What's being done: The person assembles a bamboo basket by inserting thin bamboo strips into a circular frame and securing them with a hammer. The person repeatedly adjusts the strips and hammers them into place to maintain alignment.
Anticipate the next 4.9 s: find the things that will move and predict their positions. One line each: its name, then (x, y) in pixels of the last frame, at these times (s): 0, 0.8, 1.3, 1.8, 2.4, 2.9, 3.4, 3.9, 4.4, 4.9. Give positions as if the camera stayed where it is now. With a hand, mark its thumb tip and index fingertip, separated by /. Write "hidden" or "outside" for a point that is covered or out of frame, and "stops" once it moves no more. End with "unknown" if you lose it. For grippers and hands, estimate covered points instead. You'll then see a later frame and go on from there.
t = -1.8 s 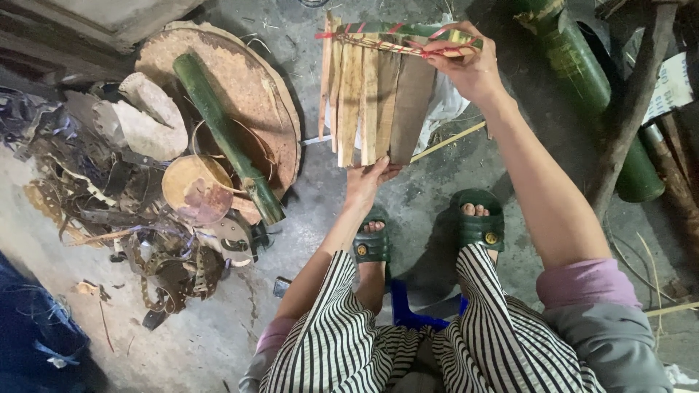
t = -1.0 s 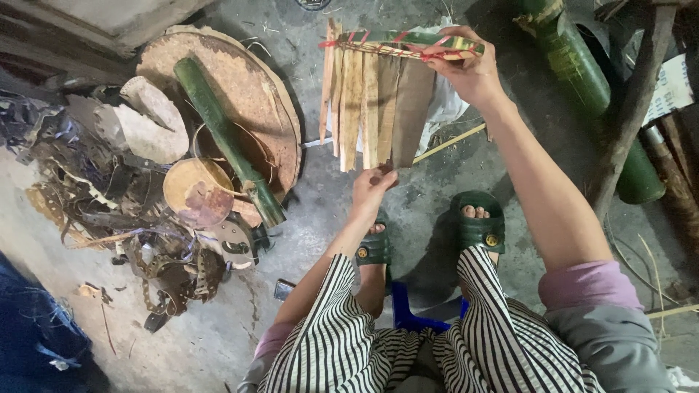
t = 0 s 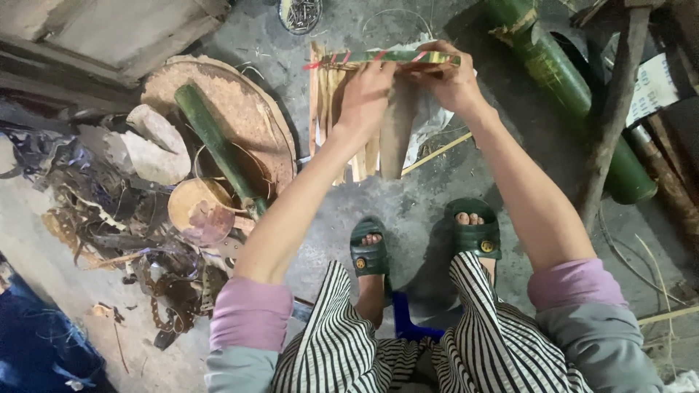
left hand: (385, 78)/(396, 69) (393, 82)/(398, 71) (401, 119)/(398, 66) (404, 119)/(400, 69) (406, 120)/(400, 67) (407, 200)/(411, 199) (393, 186)/(394, 183) stops
right hand: (413, 73)/(418, 53) (412, 76)/(416, 64) (412, 74)/(413, 63) (416, 73)/(420, 58) (417, 72)/(420, 59) (417, 77)/(421, 58) (419, 77)/(420, 75) (418, 77)/(418, 74) stops

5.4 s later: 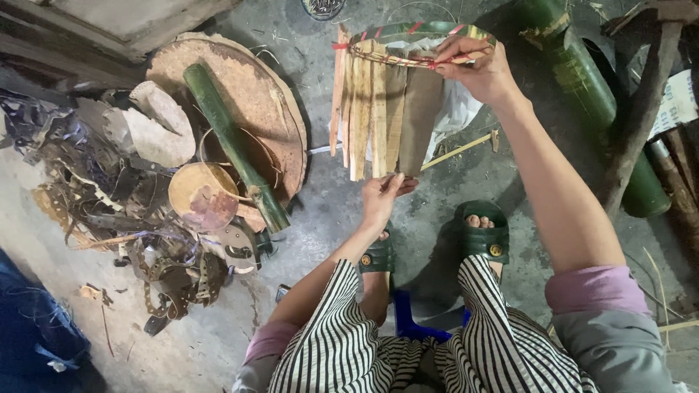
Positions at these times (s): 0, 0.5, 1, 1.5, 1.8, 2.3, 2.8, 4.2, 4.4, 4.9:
bamboo hoop with wooden slats (basket frame): (395, 97) (394, 94) (395, 94) (397, 98) (398, 100) (395, 102) (398, 101) (393, 105) (395, 106) (402, 111)
left hand: (404, 177)/(409, 175) (401, 176)/(404, 174) (397, 170)/(399, 169) (395, 168)/(400, 168) (400, 175)/(400, 172) (396, 183)/(398, 175) (445, 196)/(457, 186) (411, 103)/(421, 70) (412, 103)/(425, 74) (431, 149)/(439, 128)

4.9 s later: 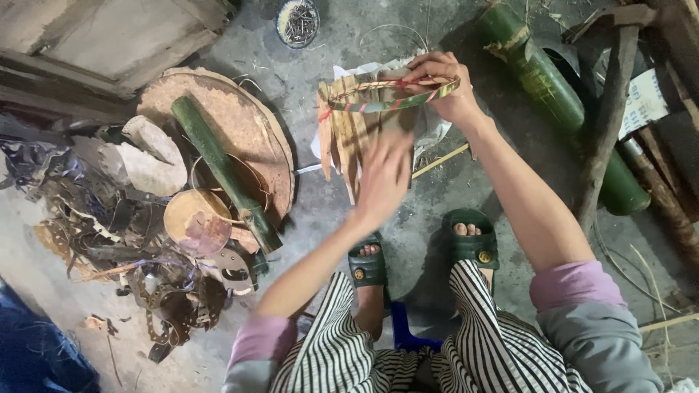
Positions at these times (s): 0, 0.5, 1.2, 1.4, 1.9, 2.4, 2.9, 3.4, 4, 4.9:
left hand: (407, 159)/(413, 138) (395, 196)/(399, 190) (395, 193)/(391, 186) (395, 192)/(396, 190) (396, 193)/(395, 188) (390, 191)/(388, 186) (390, 189)/(388, 183) (383, 186)/(383, 181) (388, 185)/(389, 185) (388, 180)/(386, 176)

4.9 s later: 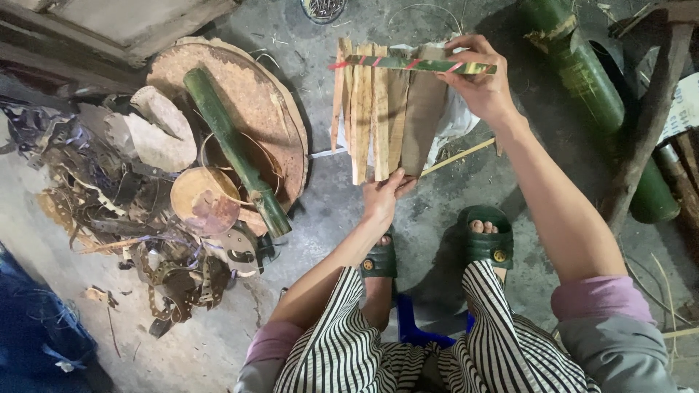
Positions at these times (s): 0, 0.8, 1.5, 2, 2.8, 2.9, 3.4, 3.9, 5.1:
left hand: (404, 172)/(401, 168) (404, 174)/(404, 172) (402, 174)/(400, 170) (402, 176)/(397, 169) (402, 177)/(395, 170) (404, 181)/(404, 175) (400, 183)/(401, 176) (399, 182)/(399, 178) (332, 168)/(337, 156)

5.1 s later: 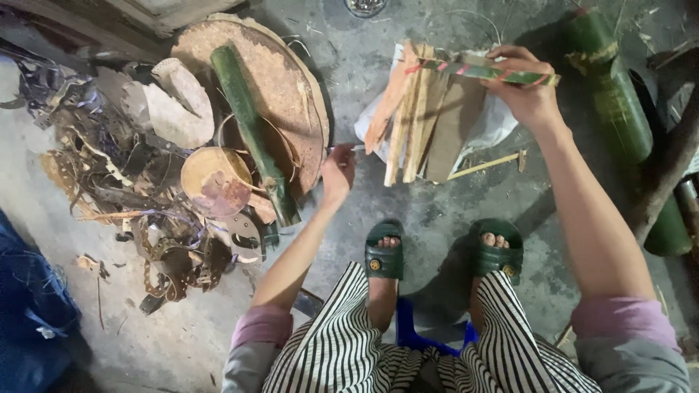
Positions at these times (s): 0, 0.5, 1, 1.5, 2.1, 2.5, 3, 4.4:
bamboo hoop with wooden slats (basket frame): (439, 109) (445, 124) (442, 130) (439, 126) (450, 111) (429, 106) (428, 104) (429, 100)
left hand: (349, 160)/(355, 149) (321, 76)/(332, 74) (328, 68)/(331, 65) (322, 57)/(317, 51) (492, 109)/(494, 100) (460, 69)/(465, 66) (464, 67)/(469, 67) (459, 73)/(464, 64)
right hand: (484, 82)/(488, 69) (497, 97)/(496, 82) (486, 99)/(484, 91) (482, 92)/(482, 86) (488, 87)/(493, 77) (474, 73)/(478, 72) (472, 72)/(474, 69) (475, 71)/(476, 63)

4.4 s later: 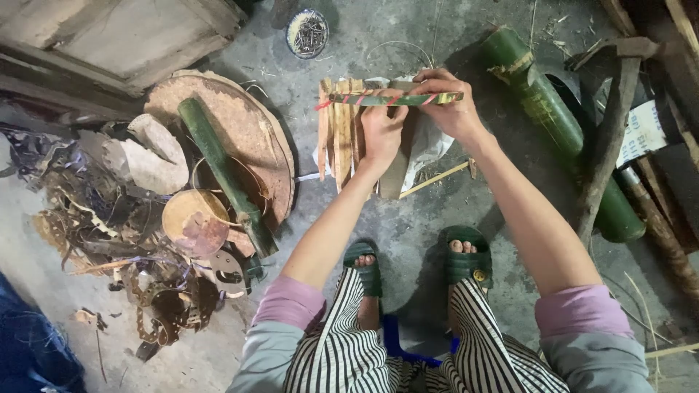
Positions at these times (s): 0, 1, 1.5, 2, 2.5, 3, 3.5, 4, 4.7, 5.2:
bamboo hoop with wooden slats (basket frame): (376, 131) (380, 130) (381, 129) (388, 127) (388, 128) (389, 129) (392, 131) (400, 127) (394, 129) (394, 135)
wooden-handled hammer: (609, 140) (609, 140) (609, 140) (609, 140) (619, 144) (626, 178) (493, 228) (648, 190) (503, 226) (444, 181)
dark red sandpaper sheet: hidden hidden hidden hidden hidden (594, 137) (463, 245) (593, 180) (581, 202) (581, 202)
left hand: (399, 103)/(401, 95) (406, 101)/(407, 94) (405, 100)/(406, 93) (414, 98)/(414, 91) (414, 98)/(414, 92) (410, 99)/(410, 91) (418, 99)/(414, 94) (427, 94)/(424, 89) (421, 94)/(418, 97) (421, 110)/(420, 106)
right hand: (411, 101)/(409, 94) (420, 106)/(418, 90) (424, 103)/(422, 89) (594, 128)/(611, 112) (615, 112)/(653, 108) (637, 158)/(629, 150) (487, 231)/(497, 208) (641, 176)/(664, 162) (490, 222)/(502, 189) (442, 173)/(449, 164)

